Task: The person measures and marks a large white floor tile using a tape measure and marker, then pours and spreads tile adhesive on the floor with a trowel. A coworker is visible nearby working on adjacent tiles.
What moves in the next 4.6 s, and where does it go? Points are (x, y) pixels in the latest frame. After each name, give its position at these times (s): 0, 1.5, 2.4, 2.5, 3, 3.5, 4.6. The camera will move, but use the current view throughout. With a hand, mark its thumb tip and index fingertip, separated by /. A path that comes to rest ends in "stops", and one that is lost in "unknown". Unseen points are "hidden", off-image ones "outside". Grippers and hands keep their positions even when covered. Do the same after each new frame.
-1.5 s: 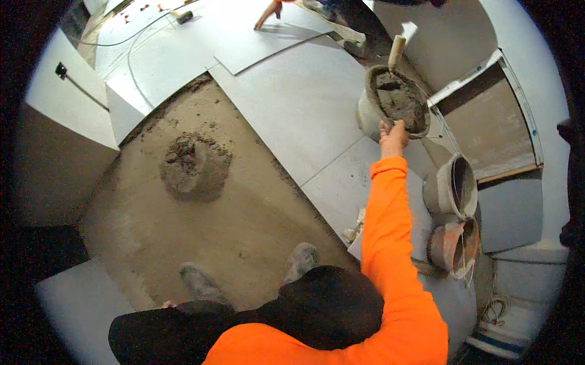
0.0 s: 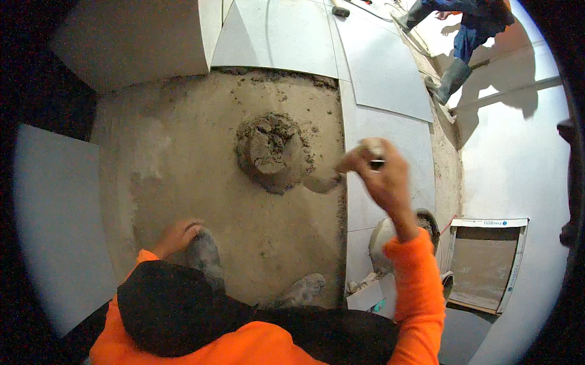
mortar-caked bucket with wire handle: (395, 241) (395, 241) (395, 241) (395, 241) (405, 242) (409, 242) (247, 137)
trowel with wooden handle: (343, 173) (291, 160) (301, 248) stops
left hand: (197, 228)/(199, 223) (218, 228)/(218, 224) (194, 215)/(197, 211) (194, 203)/(198, 199) (381, 136)/(376, 126) (320, 225)/(319, 232) (198, 150)/(199, 148)
right hand: (349, 156)/(363, 147) (302, 177)/(318, 176) (352, 247)/(356, 242) (405, 245)/(410, 243) (459, 250)/(451, 252) (456, 229)/(449, 243) (292, 143)/(299, 156)

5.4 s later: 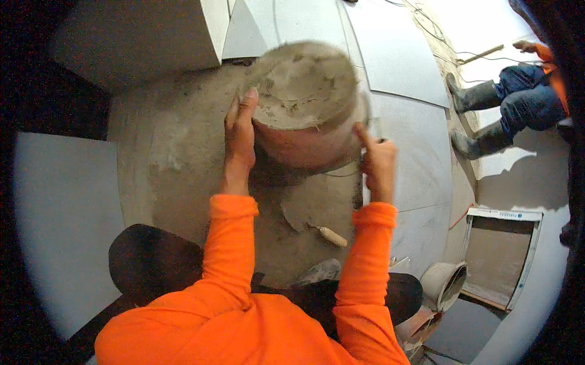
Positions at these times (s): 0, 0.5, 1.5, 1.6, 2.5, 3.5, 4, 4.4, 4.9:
mortar-caked bucket with wire handle: (305, 108) (270, 62) (327, 148) (406, 239) (436, 263) stops
trowel with wooden handle: (311, 225) (311, 225) (311, 225) (311, 225) (311, 225) (311, 225) (311, 225) (306, 244) (300, 189)
left hand: (253, 93)/(255, 88) (114, 71)/(125, 49) (163, 133)/(199, 119) (176, 132)/(213, 120) unknown
right hand: (358, 124)/(368, 146) (364, 97)/(357, 120) (556, 183)/(539, 218) (544, 249)/(527, 265) (481, 286)/(489, 274) (472, 311)/(480, 309) (385, 245)/(400, 231) (319, 261)/(324, 254) (310, 214)/(325, 211)

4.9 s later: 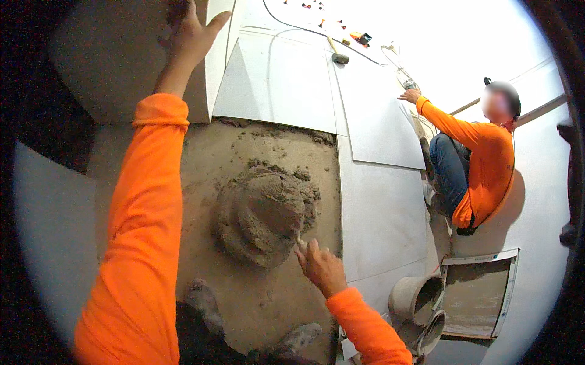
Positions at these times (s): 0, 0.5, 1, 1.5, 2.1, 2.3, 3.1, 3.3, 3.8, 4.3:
trowel with wooden handle: (291, 228) (316, 190) (271, 246) (276, 167) (263, 154) (269, 148) (251, 150) (279, 155) (328, 161) (337, 158)
left hand: (221, 14)/outside (219, 16)/outside (216, 19)/outside (213, 28)/outside (221, 34)/outside stops
right hand: (300, 254)/(315, 251) (323, 210)/(331, 220) (294, 268)/(306, 265) (285, 181)/(300, 182) (267, 161)/(273, 175) (267, 154)/(278, 164) (262, 169)/(269, 164) (284, 168)/(298, 170) (332, 170)/(342, 181) (339, 165)/(347, 172)

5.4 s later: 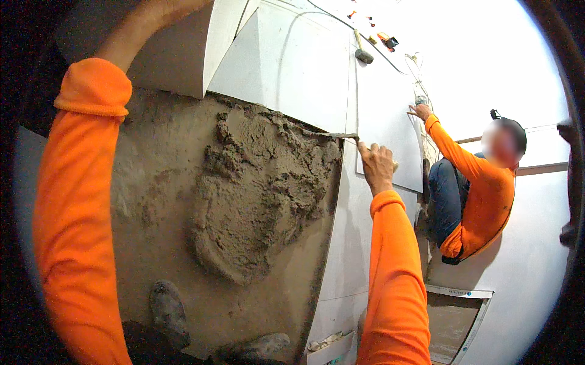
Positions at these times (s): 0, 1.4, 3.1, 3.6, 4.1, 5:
trowel with wooden handle: (349, 139) (311, 226) (270, 275) (293, 291) (274, 282) (287, 255)
right hand: (368, 153)/(365, 144) (314, 241)/(314, 252) (258, 290)/(265, 296) (284, 300)/(285, 307) (271, 291)/(260, 299) (291, 262)/(280, 276)

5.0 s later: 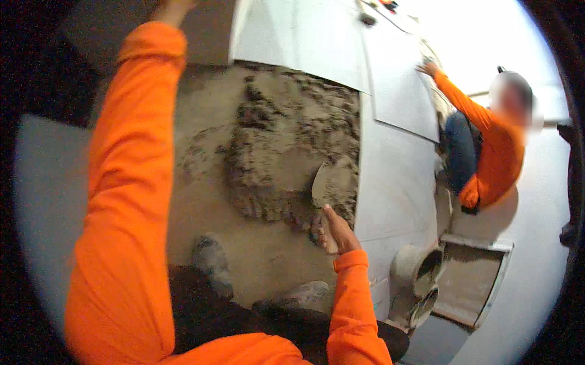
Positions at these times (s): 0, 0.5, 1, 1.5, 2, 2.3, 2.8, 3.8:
trowel with wooden handle: (323, 196) (238, 156) (250, 136) (254, 121) (241, 99) (236, 98) (266, 164) (248, 208)
right hand: (327, 202)/(318, 217) (241, 163)/(249, 178) (266, 149)/(275, 145) (248, 125)/(246, 142) (238, 109)/(246, 119) (235, 109)/(246, 115) (282, 180)/(293, 174) (263, 226)/(274, 222)

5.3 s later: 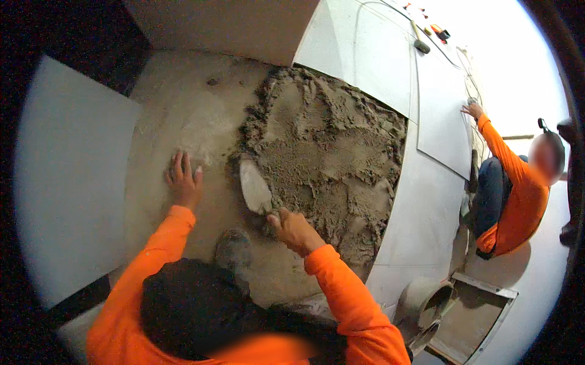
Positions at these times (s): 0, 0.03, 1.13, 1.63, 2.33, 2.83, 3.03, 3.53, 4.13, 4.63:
trowel with wooden handle: (261, 198) (261, 200) (351, 214) (336, 202) (350, 173) (385, 165) (392, 156) (385, 144) (409, 141) (409, 133)
left hand: (198, 169)/(185, 152) (198, 169)/(185, 152) (195, 169)/(184, 152) (195, 169)/(184, 153) (188, 169)/(178, 155) (185, 170)/(175, 155) (185, 171)/(174, 157) (182, 174)/(172, 158) stops
right hand: (272, 217)/(281, 217) (280, 220)/(288, 218) (360, 236)/(366, 232) (350, 231)/(357, 226) (353, 191)/(365, 192) (386, 172)/(390, 179) (394, 167)/(391, 176) (385, 149)/(383, 159) (416, 155)/(416, 157) (419, 147)/(418, 149)

